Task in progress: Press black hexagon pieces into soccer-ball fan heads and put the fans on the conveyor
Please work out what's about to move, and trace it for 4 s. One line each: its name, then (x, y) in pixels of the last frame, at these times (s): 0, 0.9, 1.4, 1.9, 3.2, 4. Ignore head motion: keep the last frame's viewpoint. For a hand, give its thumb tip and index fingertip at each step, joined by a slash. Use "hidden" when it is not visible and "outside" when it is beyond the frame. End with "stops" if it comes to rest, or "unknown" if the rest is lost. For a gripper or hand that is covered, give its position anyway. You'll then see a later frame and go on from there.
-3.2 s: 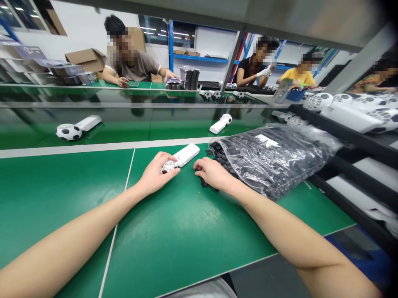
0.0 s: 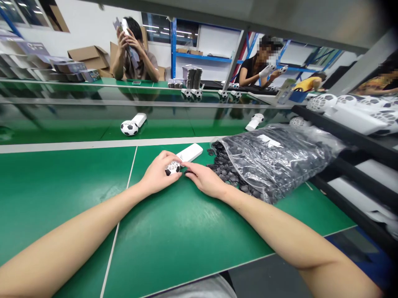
right hand: (188, 175)/(179, 164) (188, 175)/(179, 165) (188, 175)/(184, 176) (188, 175)/(185, 177) (190, 173)/(180, 166) (188, 178)/(180, 175)

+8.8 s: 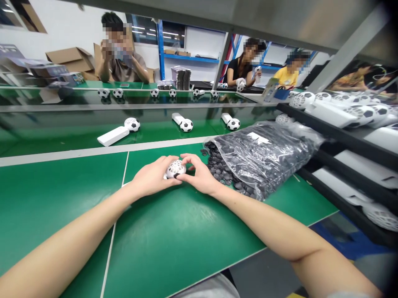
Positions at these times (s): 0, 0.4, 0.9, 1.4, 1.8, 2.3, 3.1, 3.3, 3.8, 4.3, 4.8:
white soccer-ball handheld fan: (172, 171) (170, 171) (161, 171) (161, 169) (161, 169) (162, 169) (164, 168) (164, 168) (166, 168) (167, 163) (171, 166)
left hand: (181, 181)/(180, 160) (180, 179)/(181, 161) (164, 174)/(177, 158) (160, 171)/(179, 157) (161, 171)/(178, 158) (171, 181)/(179, 157) (182, 182)/(180, 161) (179, 181)/(179, 162) (182, 186)/(181, 164) (178, 181)/(178, 161) (174, 185)/(183, 167)
right hand: (179, 178)/(182, 166) (177, 178)/(179, 163) (205, 166)/(206, 164) (192, 168)/(186, 166) (188, 172)/(184, 172) (188, 171)/(186, 172) (182, 178)/(180, 179) (181, 177)/(181, 163) (189, 161)/(189, 156) (196, 166)/(195, 166) (184, 176)/(183, 176)

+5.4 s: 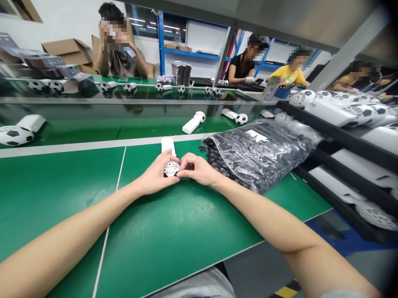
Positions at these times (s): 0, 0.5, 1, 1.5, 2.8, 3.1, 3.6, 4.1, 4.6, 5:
white soccer-ball handheld fan: (170, 161) (173, 160) (174, 160) (178, 163) stops
left hand: (178, 178)/(180, 164) (182, 183)/(182, 162) (178, 180)/(179, 162) (173, 179)/(180, 162) (171, 179)/(179, 163) (171, 179)/(179, 163) (171, 177)/(178, 160) (171, 177)/(178, 160) (169, 181)/(178, 164) (177, 179)/(178, 165)
right hand: (177, 176)/(182, 173) (192, 184)/(191, 174) (196, 179)/(194, 176) (192, 175)/(187, 172) (183, 167)/(182, 165) (185, 166)/(184, 167) (187, 172)/(187, 171) (187, 172)/(186, 171) (182, 171)/(177, 172) (180, 174)/(177, 176)

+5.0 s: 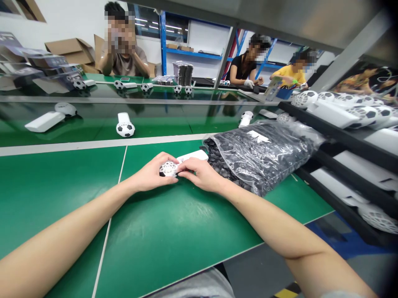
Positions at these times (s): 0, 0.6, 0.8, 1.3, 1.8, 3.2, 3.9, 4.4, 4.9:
white soccer-ball handheld fan: (179, 164) (179, 163) (178, 164) (178, 165) (177, 166) (152, 105) (155, 112) stops
white soccer-ball handheld fan: (53, 117) (53, 117) (53, 117) (53, 117) (53, 117) (53, 117) (127, 107) (157, 155) (169, 162)
left hand: (177, 179)/(178, 165) (176, 177)/(179, 166) (176, 176)/(180, 165) (175, 177)/(179, 166) (177, 175)/(175, 162) (152, 121)/(146, 108) (128, 120)/(118, 113) (147, 172)/(148, 152) (178, 169)/(178, 148)
right hand: (180, 174)/(177, 176) (176, 173)/(178, 174) (175, 174)/(180, 170) (176, 174)/(181, 163) (179, 174)/(180, 160) (204, 168)/(201, 164) (209, 160)/(205, 164) (200, 162)/(199, 165) (197, 159)/(194, 160)

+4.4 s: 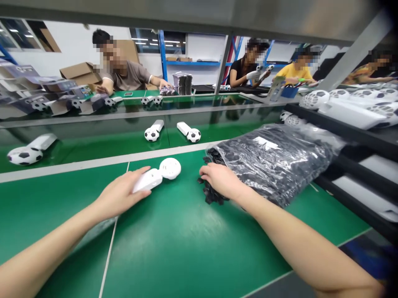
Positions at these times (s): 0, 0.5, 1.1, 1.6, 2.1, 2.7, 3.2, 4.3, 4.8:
white soccer-ball handheld fan: (157, 175) (167, 191) (166, 194) (168, 194) (169, 193) (164, 188) stops
left hand: (149, 192)/(149, 169) (181, 186)/(180, 163) (183, 188)/(181, 165) (186, 191)/(182, 167) (186, 190)/(183, 172) (165, 181)/(184, 169) (166, 181)/(184, 169) (178, 194)/(184, 169) (188, 195)/(184, 169)
right hand: (204, 176)/(203, 179) (200, 174)/(198, 175) (190, 186)/(185, 185) (185, 188)/(184, 188) (183, 188)/(184, 172) (196, 185)/(195, 181) (198, 177)/(191, 177) (191, 186)/(185, 186) (185, 189)/(187, 188)

